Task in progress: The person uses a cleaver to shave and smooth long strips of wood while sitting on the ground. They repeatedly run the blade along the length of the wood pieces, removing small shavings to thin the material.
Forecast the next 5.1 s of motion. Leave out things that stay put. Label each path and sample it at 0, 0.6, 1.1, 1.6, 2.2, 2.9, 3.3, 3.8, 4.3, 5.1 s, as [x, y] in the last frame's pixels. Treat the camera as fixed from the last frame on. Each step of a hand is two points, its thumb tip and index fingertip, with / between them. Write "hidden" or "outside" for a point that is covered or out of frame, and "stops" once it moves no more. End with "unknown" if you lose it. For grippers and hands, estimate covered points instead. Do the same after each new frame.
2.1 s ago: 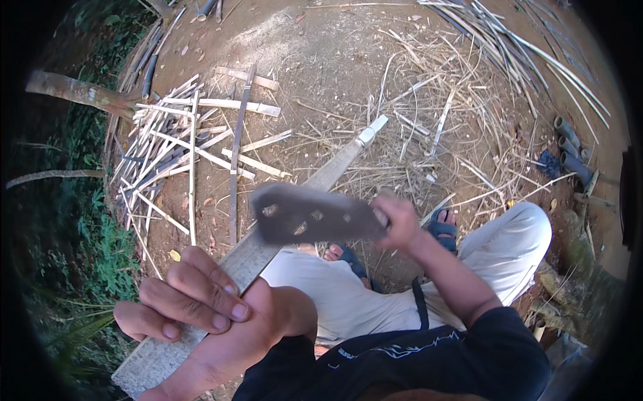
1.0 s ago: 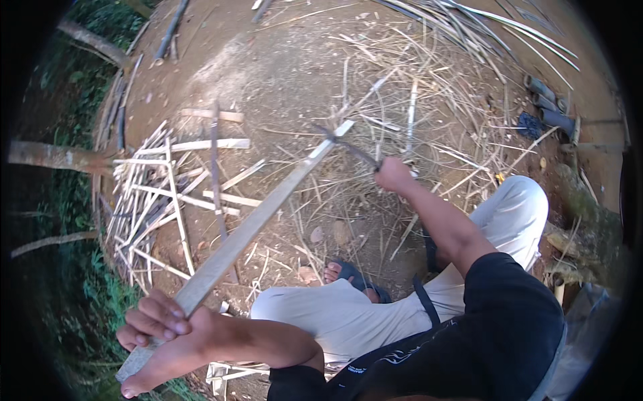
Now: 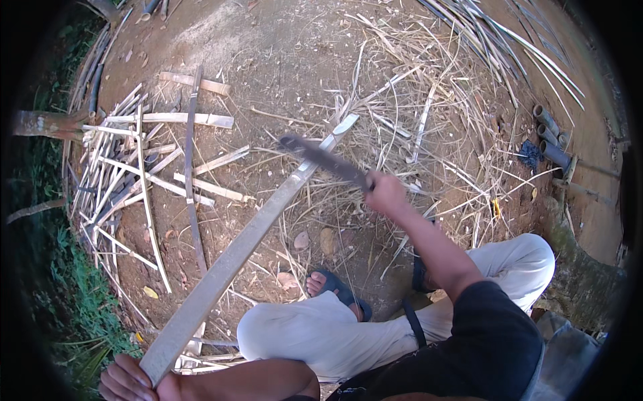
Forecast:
cleaver with holes in the blade: [337, 166] [374, 137] [364, 160] [388, 161] [325, 220] [322, 230] [351, 183] [370, 156] [342, 199] [394, 177]
long bamboo strip with one dark side: [259, 226] [244, 252] [269, 295] [251, 294] [272, 321] [291, 333] [287, 317] [277, 275] [277, 289] [243, 369]
right hand: [368, 190]/[372, 183] [393, 164]/[396, 163] [384, 194]/[389, 190] [401, 194]/[405, 194] [364, 264]/[371, 256] [377, 240]/[381, 232] [383, 203]/[385, 196] [388, 183]/[394, 181] [375, 224]/[383, 217] [377, 229]/[368, 199]

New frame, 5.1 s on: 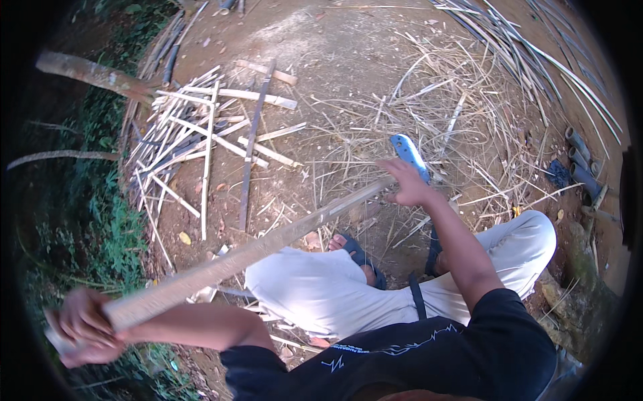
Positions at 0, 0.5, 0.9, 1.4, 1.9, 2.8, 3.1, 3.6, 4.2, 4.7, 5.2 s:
cleaver with holes in the blade: [414, 162] [414, 162] [414, 162] [414, 162] [414, 162] [442, 156] [439, 204] [395, 261] [402, 192] [388, 204] [374, 178]
long bamboo strip with one dark side: [246, 255] [274, 121] [384, 156] [380, 192] [388, 197] [374, 187] [373, 194] [383, 185] [387, 174] [387, 178] [369, 186]
right hand: [388, 192]/[383, 165] [360, 206]/[358, 218] [393, 184]/[378, 197] [423, 156]/[433, 164] [438, 107]/[429, 138] [462, 180]/[476, 174] [474, 235]/[481, 220] [437, 261]/[436, 239] [432, 195]/[434, 182] [417, 188]/[415, 178] [409, 173]/[408, 163]

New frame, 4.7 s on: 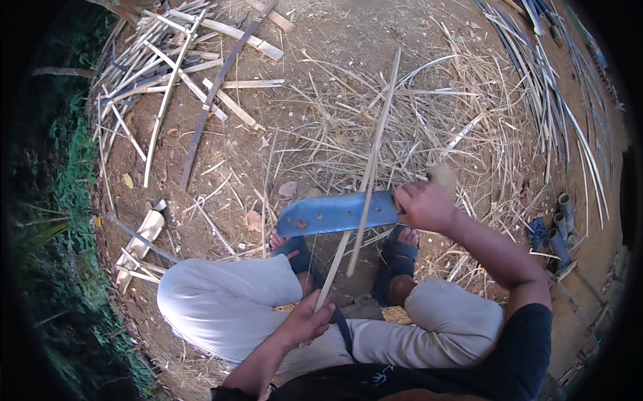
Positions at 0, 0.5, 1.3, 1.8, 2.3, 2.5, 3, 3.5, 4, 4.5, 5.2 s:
cleaver with holes in the blade: [357, 211] [351, 175] [343, 299] [361, 259] [414, 173] [356, 235] [384, 182] [432, 134] [431, 134] [432, 133] [356, 256]
long bamboo strip with one dark side: [366, 185] [339, 193] [363, 216] [363, 222] [365, 219] [359, 214] [351, 221] [344, 235] [342, 230] [339, 232] [355, 226]
left hand: [334, 308]/[327, 308] [299, 313]/[291, 318] [308, 355]/[296, 348] [313, 360]/[299, 350] [312, 359]/[298, 348] [305, 355]/[292, 344] [280, 366]/[269, 353] [266, 373]/[256, 362] [269, 367]/[257, 359] [265, 371]/[256, 362] [288, 358]/[283, 353]
right hand: [398, 209]/[401, 196] [395, 185]/[397, 171] [387, 288]/[388, 271] [402, 254]/[405, 239] [443, 191]/[449, 186] [404, 227]/[405, 219] [416, 187]/[414, 178] [444, 163]/[447, 160] [441, 161]/[446, 162] [441, 161]/[443, 162] [391, 258]/[395, 245]

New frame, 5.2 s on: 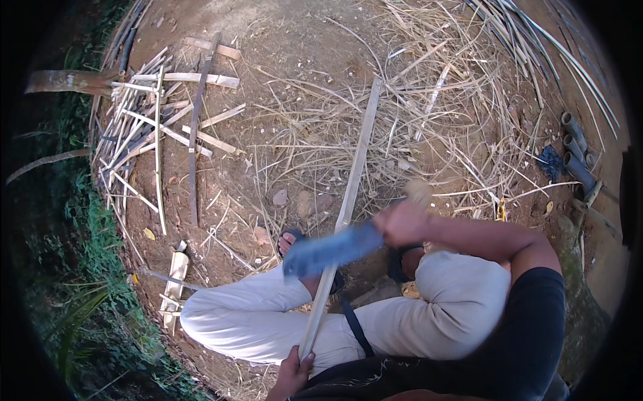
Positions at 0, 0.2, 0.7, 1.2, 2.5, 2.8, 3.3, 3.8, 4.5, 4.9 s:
cleaver with holes in the blade: [350, 244] [359, 206] [361, 197] [359, 184] [373, 166] [388, 153] [427, 109] [403, 106] [394, 186] [379, 200]
long bamboo strip with one dark side: [346, 216] [345, 210] [350, 218] [350, 214] [355, 225] [354, 221] [361, 219] [372, 172] [382, 171] [370, 179]
left hand: [312, 355]/[308, 351] [317, 346]/[313, 345] [324, 353]/[321, 353] [318, 352]/[318, 350] [297, 370]/[296, 373] [297, 363]/[298, 367] [300, 359]/[300, 371] [321, 300]/[319, 296] [345, 273]/[350, 286] [327, 291]/[330, 307]
right hand: [387, 236]/[387, 223] [395, 205]/[397, 193] [400, 216]/[406, 203] [400, 189]/[400, 182] [407, 186]/[409, 171] [418, 162]/[421, 155] [443, 132]/[447, 133] [422, 138]/[427, 133] [428, 201]/[427, 188] [413, 200]/[417, 188]

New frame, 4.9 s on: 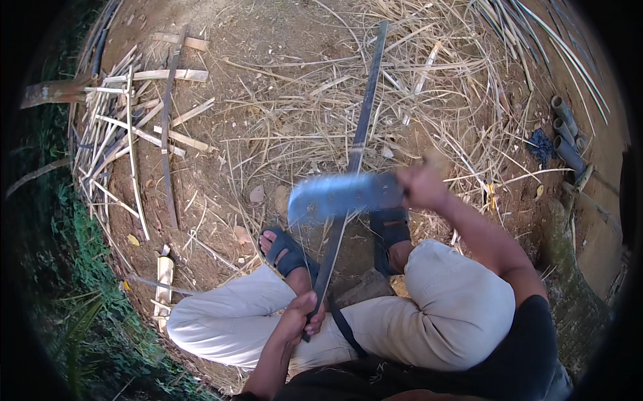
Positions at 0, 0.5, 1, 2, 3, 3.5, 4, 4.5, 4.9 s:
cleaver with holes in the blade: [364, 192] [348, 216] [391, 113] [337, 215] [341, 194] [383, 119] [399, 59] [394, 77] [346, 210]
long bamboo strip with one dark side: [353, 170] [346, 191] [332, 217] [349, 181] [346, 180] [348, 194] [346, 186] [349, 185] [343, 166]
left hand: [313, 293]/[317, 309] [299, 325]/[305, 341] [283, 359]/[286, 366] [312, 322]/[304, 326] [296, 337]/[290, 338] [301, 339]/[293, 341] [300, 332]/[294, 336] [301, 332]/[299, 339] [301, 325]/[291, 327]
right hand: [401, 191]/[405, 178] [393, 208]/[389, 192] [418, 136]/[421, 132] [381, 218]/[382, 198] [385, 197]/[382, 183] [422, 132]/[423, 129] [421, 81]/[425, 81] [412, 105]/[415, 103] [386, 218]/[388, 202]

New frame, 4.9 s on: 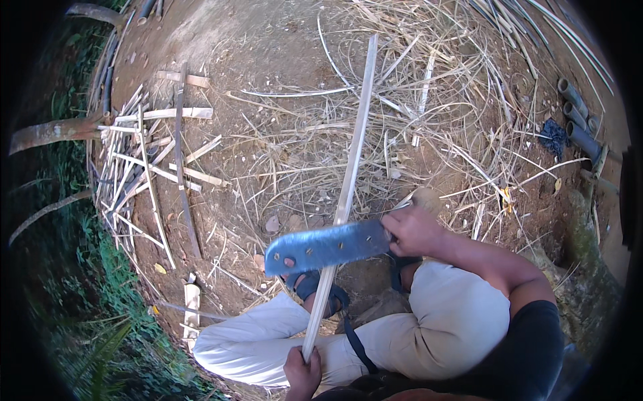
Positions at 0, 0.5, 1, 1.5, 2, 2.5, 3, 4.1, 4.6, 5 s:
cleaver with holes in the blade: [348, 243] [377, 162] [370, 145] [361, 138] [379, 99] [396, 129] [392, 140] [392, 140] [403, 131] [409, 129]
long bamboo strip with one dark side: [347, 193] [345, 187] [338, 196] [339, 206] [339, 211] [292, 147] [298, 124] [288, 239] [325, 224] [329, 226]
left hand: [316, 348]/[307, 351] [323, 321]/[315, 324] [312, 339]/[300, 341] [305, 353]/[296, 357] [302, 358]/[292, 361] [333, 272]/[335, 291] [347, 265]/[346, 287] [223, 311]/[222, 320] [318, 257]/[332, 272] [326, 253]/[337, 267]
right hand: [391, 243]/[391, 227] [413, 180]/[415, 170] [407, 166]/[407, 158] [398, 144]/[400, 137] [406, 122]/[411, 119] [398, 150]/[412, 144] [312, 172]/[309, 180] [333, 223]/[339, 190] [423, 180]/[432, 160] [420, 163]/[431, 151]

